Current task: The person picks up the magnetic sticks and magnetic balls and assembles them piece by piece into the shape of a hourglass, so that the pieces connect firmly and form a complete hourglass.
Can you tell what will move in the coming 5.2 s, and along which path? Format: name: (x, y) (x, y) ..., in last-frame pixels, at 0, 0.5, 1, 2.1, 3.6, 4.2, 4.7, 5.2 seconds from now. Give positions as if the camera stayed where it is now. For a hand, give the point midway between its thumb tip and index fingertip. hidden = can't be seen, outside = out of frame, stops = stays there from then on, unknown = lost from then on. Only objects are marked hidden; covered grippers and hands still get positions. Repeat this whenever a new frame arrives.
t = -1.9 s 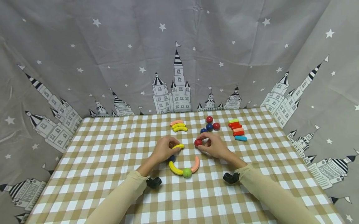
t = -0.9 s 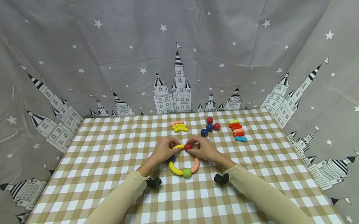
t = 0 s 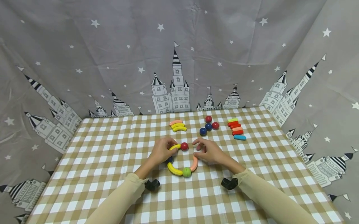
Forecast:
dark blue magnetic ball: (169, 160) (169, 160) (169, 161) (171, 163) (176, 165) stops
yellow curved magnetic stick: (174, 170) (174, 171) (174, 171) (180, 170) (189, 168) stops
green magnetic ball: (187, 172) (187, 172) (187, 172) (193, 166) (197, 159) stops
peach curved magnetic stick: (195, 164) (194, 165) (194, 164) (197, 156) (194, 148) stops
right hand: (186, 149) (186, 155) (186, 155) (187, 148) (182, 145) (180, 145) (180, 145) (183, 147)

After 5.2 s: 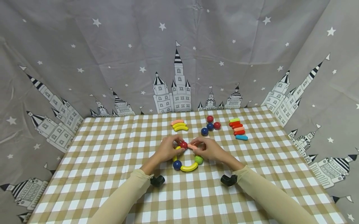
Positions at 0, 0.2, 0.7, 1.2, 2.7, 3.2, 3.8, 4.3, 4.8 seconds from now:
yellow curved magnetic stick: (176, 152) (177, 152) (176, 156) (182, 160) (186, 157) stops
dark blue magnetic ball: (177, 165) (177, 165) (180, 166) (191, 166) (198, 160) stops
yellow curved magnetic stick: (190, 169) (190, 168) (193, 168) (202, 160) (205, 151) stops
green magnetic ball: (199, 160) (198, 161) (200, 158) (202, 149) (201, 141) stops
peach curved magnetic stick: (194, 147) (195, 149) (193, 147) (192, 144) (191, 139) stops
short light blue magnetic stick: (242, 138) (242, 138) (242, 138) (242, 138) (242, 138) (241, 137) (239, 139) (238, 139) (234, 135)
right hand: (185, 147) (187, 152) (191, 157) (194, 147) (228, 135) (232, 136) (230, 138) (230, 138) (226, 135)

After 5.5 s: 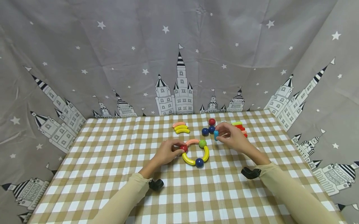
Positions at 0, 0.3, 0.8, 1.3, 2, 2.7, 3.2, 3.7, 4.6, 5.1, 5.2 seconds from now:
short light blue magnetic stick: (217, 135) (208, 134) (204, 137) stops
short red magnetic stick: (241, 137) (241, 137) (241, 137) (241, 137) (241, 137) (241, 137) (238, 139) (238, 139) (231, 139) (227, 139) (226, 139)
right hand: (209, 134) (202, 134) (197, 135) (197, 135) (220, 133) (233, 135) (231, 138) (230, 138) (223, 139) (219, 139) (218, 139)

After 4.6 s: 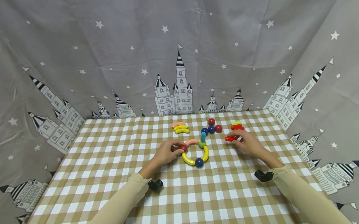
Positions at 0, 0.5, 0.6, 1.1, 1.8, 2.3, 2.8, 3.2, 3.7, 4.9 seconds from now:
red magnetic ball: (184, 148) (184, 148) (184, 148) (184, 148) (184, 148) (184, 148) (184, 148) (184, 148) (184, 149) (200, 166)
yellow curved magnetic stick: (187, 160) (187, 160) (187, 160) (187, 160) (187, 160) (187, 160) (187, 160) (187, 160) (188, 160) (209, 160)
dark blue magnetic ball: (199, 162) (199, 162) (199, 162) (199, 162) (199, 162) (199, 162) (199, 164) (199, 164) (201, 162) (207, 149)
yellow curved magnetic stick: (206, 154) (206, 154) (206, 154) (206, 154) (206, 154) (206, 154) hidden hidden hidden (198, 145)
green magnetic ball: (202, 144) (202, 144) (202, 144) (202, 144) (202, 144) (202, 144) (201, 144) (201, 144) (201, 143) (189, 150)
peach curved magnetic stick: (192, 141) (192, 141) (192, 141) (192, 141) (192, 141) (192, 141) (192, 142) (192, 142) (190, 142) (191, 163)
short light blue magnetic stick: (203, 137) (203, 137) (203, 137) (203, 137) (203, 137) (203, 137) (203, 137) (203, 137) (201, 135) (186, 145)
short red magnetic stick: (231, 139) (227, 138) (226, 138) (218, 141) (208, 145) (202, 152) (200, 154) (200, 155) (203, 154) (209, 141)
left hand: (179, 148) (179, 148) (179, 148) (179, 148) (179, 148) (179, 148) (179, 148) (179, 147) (178, 149) (183, 159)
right hand: (223, 139) (219, 139) (217, 139) (210, 141) (200, 145) (194, 152) (193, 154) (192, 155) (195, 154) (201, 143)

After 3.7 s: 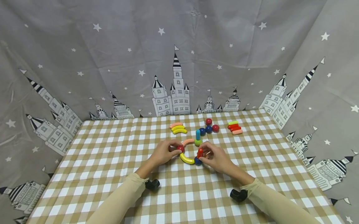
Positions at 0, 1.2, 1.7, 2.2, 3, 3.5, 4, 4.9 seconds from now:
red magnetic ball: (181, 149) (197, 165) (197, 165) (202, 165) stops
yellow curved magnetic stick: (186, 160) (206, 159) (206, 159) (209, 156) stops
dark blue magnetic ball: (198, 161) (205, 149) stops
green magnetic ball: (198, 142) (186, 149) (186, 150) (187, 152) stops
peach curved magnetic stick: (188, 141) (189, 162) (187, 161) (190, 162) stops
short light blue magnetic stick: (198, 135) (183, 145) (183, 145) (185, 146) stops
short red magnetic stick: (200, 153) (206, 140) (206, 140) stops
left hand: (176, 149) (180, 159) (179, 148) (180, 150) stops
right hand: (192, 154) (199, 142) (198, 146) (197, 143) (199, 143) (214, 138) (226, 134) (226, 133)

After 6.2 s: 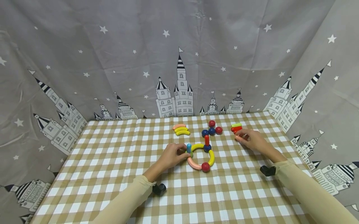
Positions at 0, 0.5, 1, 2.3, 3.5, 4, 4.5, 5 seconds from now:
short peach magnetic stick: (240, 138) (237, 140) (229, 144) (206, 161) stops
right hand: (229, 138) (227, 140) (220, 144) (198, 161) (204, 151) (213, 133) (211, 131) (211, 131)

